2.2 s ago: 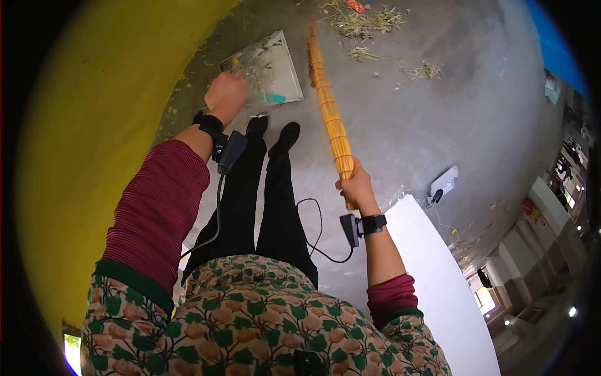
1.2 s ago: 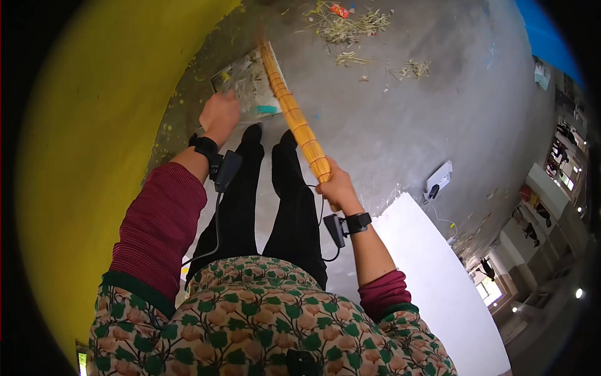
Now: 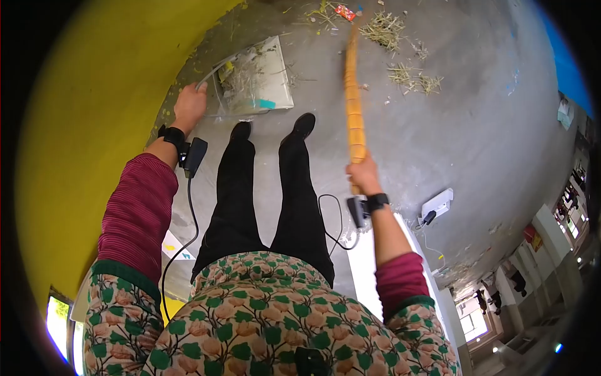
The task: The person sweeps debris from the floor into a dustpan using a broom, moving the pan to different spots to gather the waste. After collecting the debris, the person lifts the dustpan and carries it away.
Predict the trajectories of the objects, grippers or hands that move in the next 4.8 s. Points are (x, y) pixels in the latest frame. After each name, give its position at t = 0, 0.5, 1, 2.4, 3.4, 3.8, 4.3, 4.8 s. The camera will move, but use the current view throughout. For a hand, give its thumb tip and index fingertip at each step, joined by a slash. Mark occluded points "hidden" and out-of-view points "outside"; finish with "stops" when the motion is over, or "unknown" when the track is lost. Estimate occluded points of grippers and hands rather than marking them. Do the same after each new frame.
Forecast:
straw hand broom: (353, 105) (329, 107) (306, 78) (246, 114) (246, 114) (351, 112) (322, 105) (275, 98)
white long-handled dustpan: (254, 78) (242, 82) (228, 84) (209, 89) (206, 93) (217, 90) (215, 89) (207, 90)
left hand: (205, 83)/(200, 88) (208, 83)/(204, 87) (187, 94)/(185, 97) (182, 101)/(180, 105) (185, 100)/(185, 104) (185, 100)/(183, 101) (184, 100)/(181, 101) (186, 100)/(186, 105)
right hand: (348, 168)/(357, 153) (327, 172)/(335, 152) (325, 142)/(329, 125) (283, 182)/(281, 156) (255, 165)/(258, 151) (345, 175)/(354, 163) (330, 178)/(338, 157) (299, 172)/(300, 145)

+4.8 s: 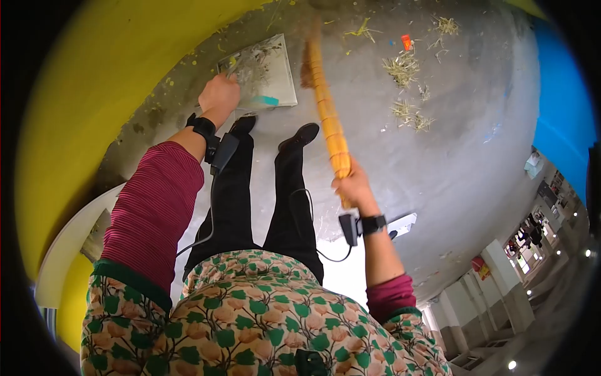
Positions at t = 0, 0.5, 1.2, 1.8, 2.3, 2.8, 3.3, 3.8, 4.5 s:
straw hand broom: (327, 109) (314, 115) (360, 112) (391, 76) (347, 109) (318, 118) (300, 115) (299, 118) (333, 136)
white long-handled dustpan: (260, 74) (259, 73) (269, 75) (267, 75) (265, 76) (258, 77) (252, 75) (259, 75) (284, 79)
left hand: (235, 76)/(227, 80) (234, 77)/(226, 81) (232, 76)/(224, 76) (230, 75)/(220, 76) (233, 75)/(223, 78) (231, 78)/(225, 82) (233, 75)/(224, 81) (235, 75)/(228, 80) (249, 68)/(239, 79)
right hand: (334, 183)/(337, 158) (324, 190)/(330, 165) (356, 176)/(360, 159) (387, 129)/(392, 116) (363, 181)/(367, 152) (340, 192)/(339, 164) (323, 179)/(322, 150) (298, 174)/(301, 156) (328, 204)/(335, 187)

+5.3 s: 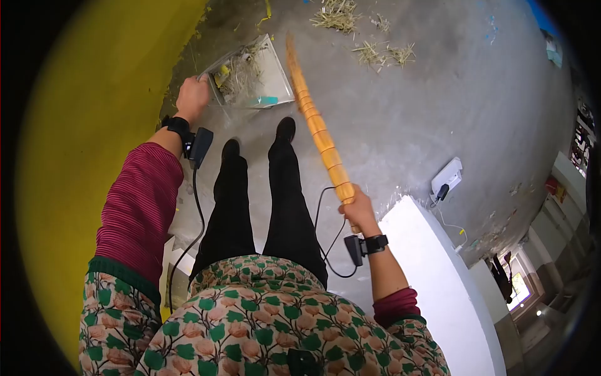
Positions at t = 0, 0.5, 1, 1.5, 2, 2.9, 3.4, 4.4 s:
straw hand broom: (317, 128) (281, 125) (292, 118) (276, 119) (285, 120) (312, 71) (329, 103) (298, 127)
white long-handled dustpan: (250, 75) (242, 74) (233, 71) (236, 73) (232, 73) (227, 74) (239, 72) (239, 74)
right hand: (341, 208)/(347, 191) (311, 199)/(315, 177) (302, 188)/(303, 171) (279, 181)/(282, 167) (289, 178)/(293, 164) (325, 146)/(331, 125) (339, 181)/(346, 159) (304, 203)/(308, 181)

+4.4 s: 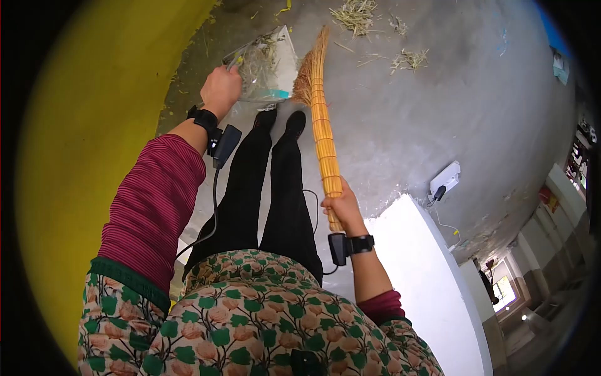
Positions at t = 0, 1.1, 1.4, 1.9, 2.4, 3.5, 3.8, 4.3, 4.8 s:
straw hand broom: (322, 127) (308, 126) (370, 130) (346, 120) (331, 133) (330, 135) (263, 119) (261, 117) (271, 21)
white long-handled dustpan: (267, 67) (257, 67) (263, 67) (264, 65) (257, 67) (231, 79) (227, 78) (229, 80) (211, 82)
left hand: (235, 67)/(227, 72) (236, 69)/(230, 75) (237, 67)/(231, 71) (238, 68)/(232, 74) (238, 69)/(232, 77) (196, 77)/(192, 80) (197, 77)/(192, 80) (198, 79)/(194, 83) (178, 98)/(178, 104)
right hand: (324, 202)/(328, 180) (331, 206)/(337, 180) (351, 175)/(354, 165) (337, 186)/(341, 173) (321, 199)/(325, 183) (319, 197)/(324, 180) (260, 169)/(264, 159) (271, 173)/(273, 160) (299, 49)/(305, 38)

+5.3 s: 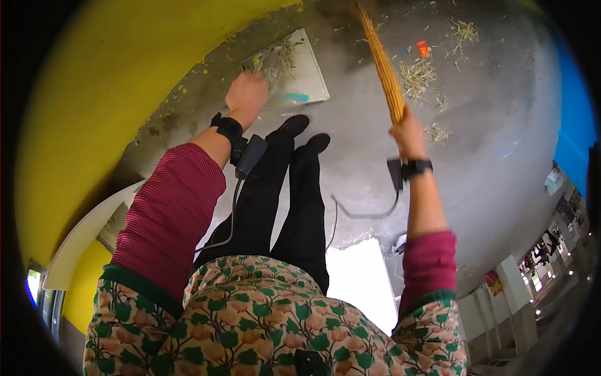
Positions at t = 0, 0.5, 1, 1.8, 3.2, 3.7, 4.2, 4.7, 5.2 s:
straw hand broom: (387, 75) (381, 119) (381, 144) (417, 180) (382, 145) (364, 122) (391, 149) (434, 185) (415, 154)
white long-handled dustpan: (288, 70) (295, 72) (311, 78) (374, 79) (371, 65) (353, 44) (389, 84) (443, 113) (444, 124)
left hand: (258, 75)/(252, 80) (261, 74)/(254, 77) (278, 66)/(266, 71) (358, 42)/(340, 40) (346, 60)/(329, 58) (326, 49)/(312, 50) (346, 51)/(328, 49) (388, 85)/(370, 81) (419, 94)/(401, 86)
right hand: (392, 129)/(401, 109) (375, 183)/(384, 164) (370, 208)/(379, 191) (389, 214)/(395, 205) (351, 209)/(362, 188) (334, 186)/(341, 168) (354, 255)/(366, 225) (384, 279)/(402, 248) (374, 245)/(398, 211)

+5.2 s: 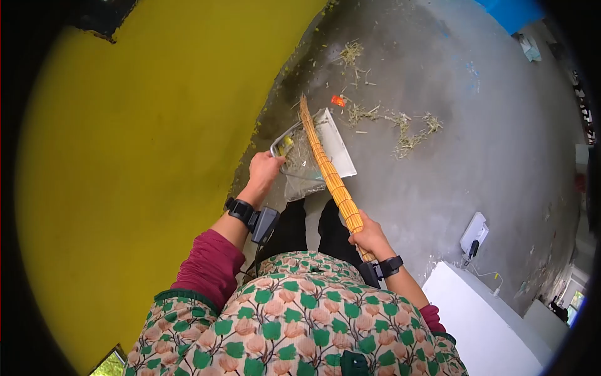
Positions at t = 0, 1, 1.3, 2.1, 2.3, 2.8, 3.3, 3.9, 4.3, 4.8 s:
straw hand broom: (332, 176) (379, 155) (356, 142) (366, 128) (353, 135) (399, 148) (361, 155) (350, 145) (356, 145) (360, 142)
white long-handled dustpan: (313, 153) (292, 127) (292, 121) (283, 136) (307, 119) (336, 104) (336, 104) (333, 105) stops
left hand: (281, 159)/(278, 162) (265, 129)/(261, 134) (246, 143)/(243, 148) (238, 151)/(235, 155) (265, 135)/(260, 141) (313, 104)/(304, 109) (309, 99)/(307, 100) stops
right hand: (353, 241)/(361, 212) (379, 220)/(394, 198) (358, 195)/(369, 178) (372, 161)/(374, 152) (367, 162)/(368, 154) (409, 200)/(416, 185) (366, 196)/(377, 183) (367, 197)/(372, 182) (365, 183)/(369, 174) (371, 179)/(373, 166)

